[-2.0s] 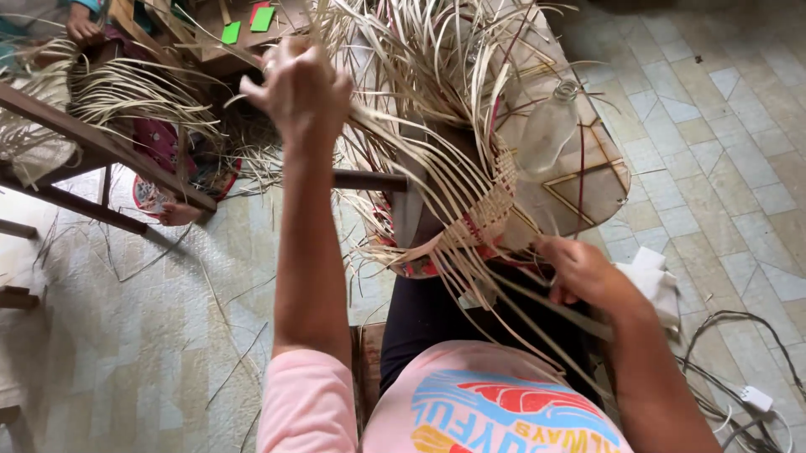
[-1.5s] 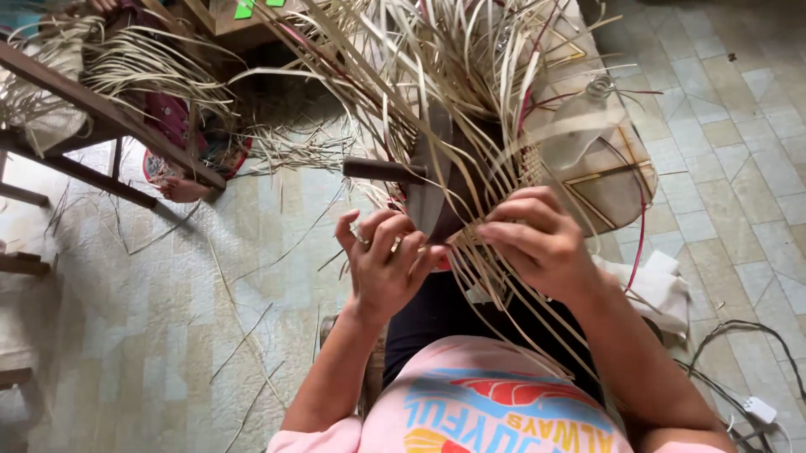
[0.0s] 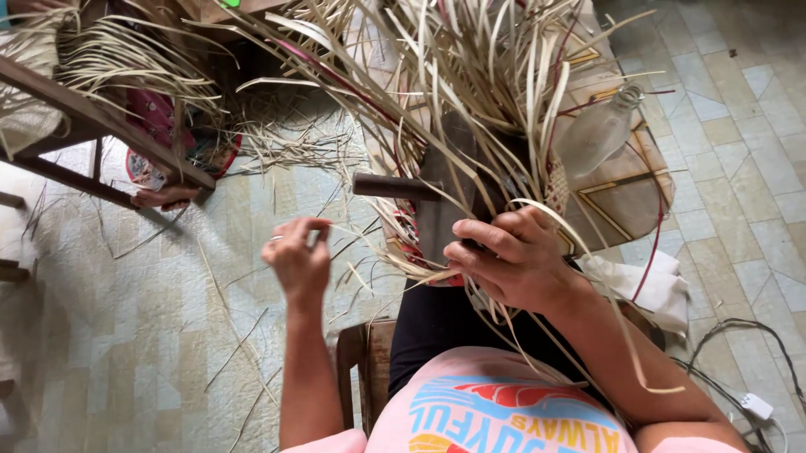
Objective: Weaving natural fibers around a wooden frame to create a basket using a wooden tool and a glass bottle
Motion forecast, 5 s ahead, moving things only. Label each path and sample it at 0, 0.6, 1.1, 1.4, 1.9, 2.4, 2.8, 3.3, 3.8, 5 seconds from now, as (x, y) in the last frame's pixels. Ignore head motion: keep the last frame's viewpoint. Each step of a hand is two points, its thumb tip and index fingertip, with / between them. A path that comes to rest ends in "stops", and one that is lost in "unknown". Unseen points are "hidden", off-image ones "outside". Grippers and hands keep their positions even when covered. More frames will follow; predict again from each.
partly woven fiber basket: (491, 216) (518, 201) (511, 226) (513, 227) (526, 224) (523, 198) (524, 195) (528, 206) (528, 177) (502, 249)
left hand: (329, 228)/(329, 229) (539, 272)/(556, 268) (491, 183)/(492, 133) (492, 246)/(504, 227) (530, 290)/(542, 282) (550, 270)/(558, 246) (550, 268)/(555, 240) (468, 315)/(471, 272) (547, 220)/(552, 215) (463, 138)/(488, 108)
right hand: (454, 263)/(450, 251) (553, 189)/(540, 161) (534, 153)/(541, 143) (546, 149)/(551, 140) (533, 139)/(544, 142) (534, 134)/(547, 134) (522, 142)/(537, 142) (492, 248)/(484, 240) (559, 208)/(546, 188) (545, 195)/(546, 194)

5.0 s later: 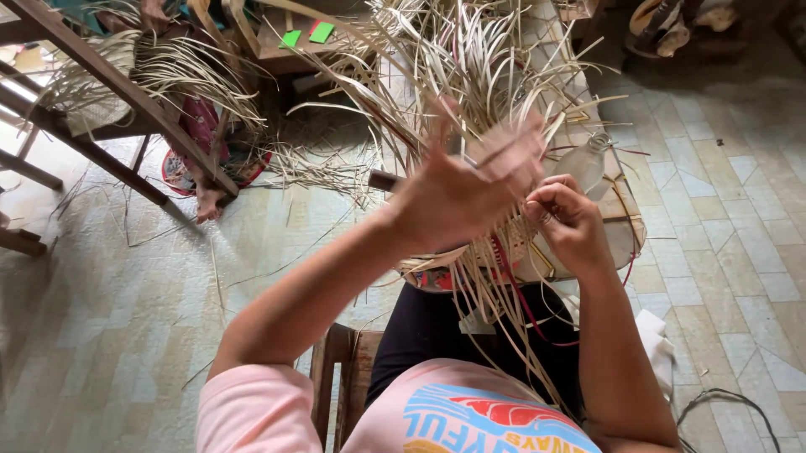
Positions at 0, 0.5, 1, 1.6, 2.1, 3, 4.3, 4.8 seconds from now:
partly woven fiber basket: (485, 242) (495, 237) (488, 231) (526, 236) (501, 231) (494, 230) (465, 253) (465, 253)
left hand: (461, 141)/(481, 118) (489, 179)/(500, 178) (216, 93)/(228, 69) (517, 220)/(518, 221) (472, 250)/(461, 255) (465, 251)/(447, 198) (460, 247)/(444, 200) (459, 247)/(450, 203)
right hand: (526, 208)/(528, 208) (529, 210)/(532, 205) (525, 218)/(523, 210) (540, 207)/(538, 200) (528, 206)/(533, 198) (524, 184)/(533, 186) (453, 208)/(464, 212) (458, 223)/(472, 221)

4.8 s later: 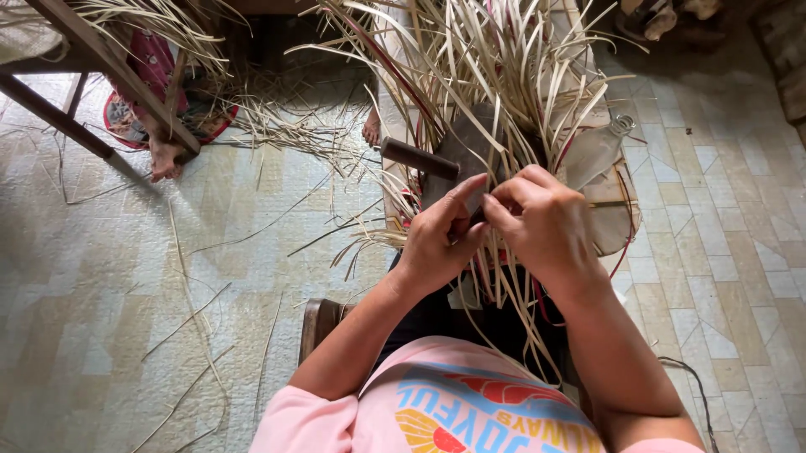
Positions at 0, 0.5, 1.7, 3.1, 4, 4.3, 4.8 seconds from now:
partly woven fiber basket: (491, 233) (504, 223) (509, 215) (509, 205) (519, 217) (516, 213) (515, 208)
left hand: (485, 225)/(482, 177) (491, 219)/(492, 216) (480, 231)/(470, 212) (500, 228)/(502, 162) (498, 220)/(496, 154) (502, 220)/(501, 166) (503, 224)/(491, 158)
right hand: (485, 199)/(499, 198) (541, 195)/(543, 169) (518, 269)/(518, 277) (505, 207)/(510, 197) (518, 252)/(520, 242) (512, 236)/(526, 222) (508, 242)/(519, 241)

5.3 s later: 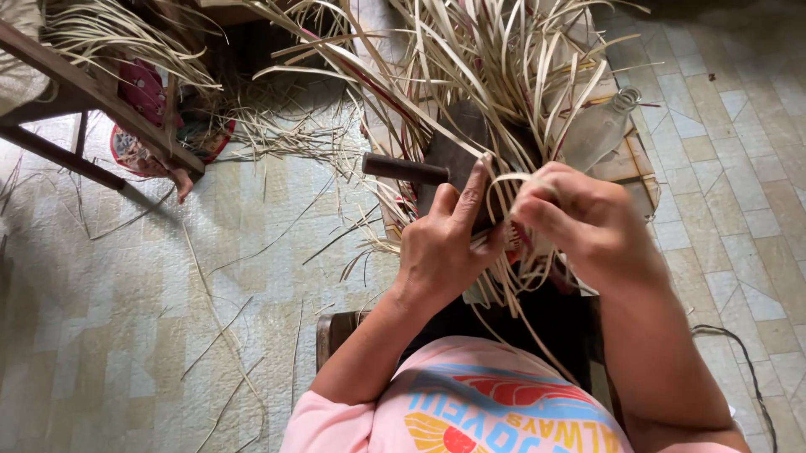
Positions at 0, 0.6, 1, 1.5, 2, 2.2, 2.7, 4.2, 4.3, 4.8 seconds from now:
partly woven fiber basket: (504, 211) (507, 208) (527, 209) (528, 205) (520, 215) (518, 220) (521, 223) (557, 186) (550, 188) (543, 200)
left hand: (499, 227)/(487, 164) (497, 231)/(464, 152) (503, 225)/(462, 147) (508, 214)/(512, 139) (500, 215)/(517, 151) (500, 214)/(535, 158) (504, 223)/(512, 143) (508, 214)/(527, 148) (509, 215)/(528, 150) (508, 220)/(525, 165)
right hand: (523, 212)/(526, 222) (514, 196)/(517, 206) (558, 286)/(561, 273) (537, 227)/(524, 223) (547, 216)/(549, 196) (516, 204)/(518, 192) (562, 231)/(549, 237) (531, 238)/(547, 224) (526, 235)/(546, 223) (525, 236)/(525, 248)

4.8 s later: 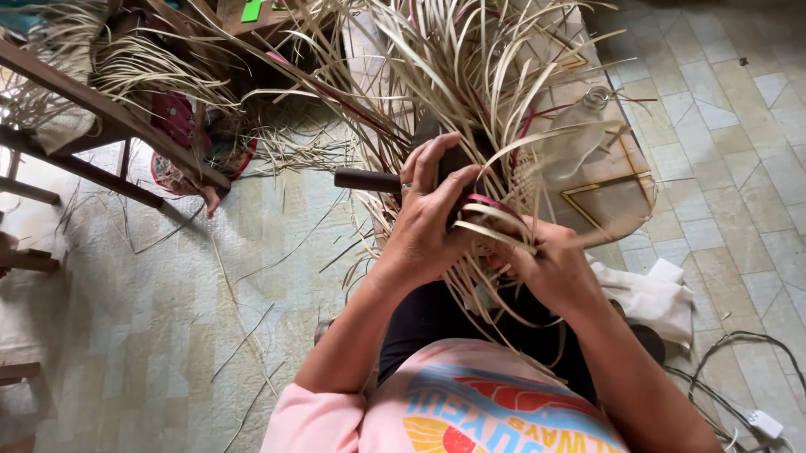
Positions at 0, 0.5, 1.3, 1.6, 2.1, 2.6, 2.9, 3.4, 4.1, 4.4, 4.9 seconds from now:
partly woven fiber basket: (497, 204) (469, 223) (478, 220) (497, 219) (484, 197) (501, 171) (498, 172) (509, 160) (497, 194) stops
dark wooden form with peg handle: (422, 176) (422, 176) (422, 176) (422, 176) (415, 221) (424, 225) (438, 234) (445, 236) (436, 234) stops
clear glass bottle: (573, 136) (573, 136) (573, 136) (573, 136) (596, 122) (651, 108) (635, 107) (628, 90) (602, 80) (642, 171) (643, 178)
left hand: (477, 224)/(484, 170) (473, 221)/(475, 162) (399, 102)/(374, 118) (441, 249)/(420, 266) (500, 126)/(480, 132) (514, 109)/(484, 132) (509, 112)/(482, 136) (504, 116)/(486, 131) (494, 125)/(474, 143) (495, 125)/(473, 143) (489, 128)/(470, 144)
right hand: (490, 240)/(492, 252) (505, 187)/(487, 171) (511, 305)/(493, 310) (622, 201)/(623, 178) (556, 153)/(601, 119) (609, 164)/(622, 99) (584, 157)/(578, 119) (586, 142)/(570, 111) (584, 118)/(595, 90) (596, 171)/(574, 131) (586, 236)/(592, 158)

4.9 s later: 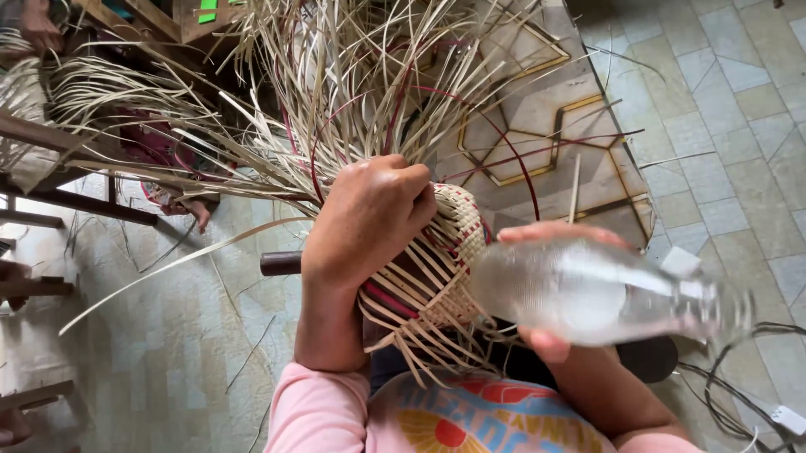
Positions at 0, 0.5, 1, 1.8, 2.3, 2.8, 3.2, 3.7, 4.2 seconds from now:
partly woven fiber basket: (437, 264) (436, 267) (434, 262) (431, 205) (431, 230) (430, 243) (430, 240) (431, 254) (432, 260)
dark wooden form with peg handle: (390, 283) (387, 288) (386, 283) (285, 238) (281, 242) (282, 249) (284, 247) (283, 259) (285, 263)
clear glass bottle: (594, 292) (583, 326) (578, 319) (538, 187) (570, 146) (531, 122) (566, 172) (580, 253) (568, 314)
left hand: (427, 184)/(407, 204) (430, 189)/(412, 205) (424, 185)/(405, 202) (407, 194)/(394, 207) (413, 186)/(401, 201) (414, 192)/(402, 207) (416, 193)/(402, 210) (420, 197)/(402, 213) (417, 189)/(398, 209)
right hand: (536, 340)/(549, 223) (527, 369)/(571, 253) (545, 326)/(573, 252) (563, 224)/(526, 170) (543, 215)/(561, 127) (515, 173)/(536, 111) (530, 245)/(576, 151) (593, 209)/(498, 215) (515, 343)/(608, 239)

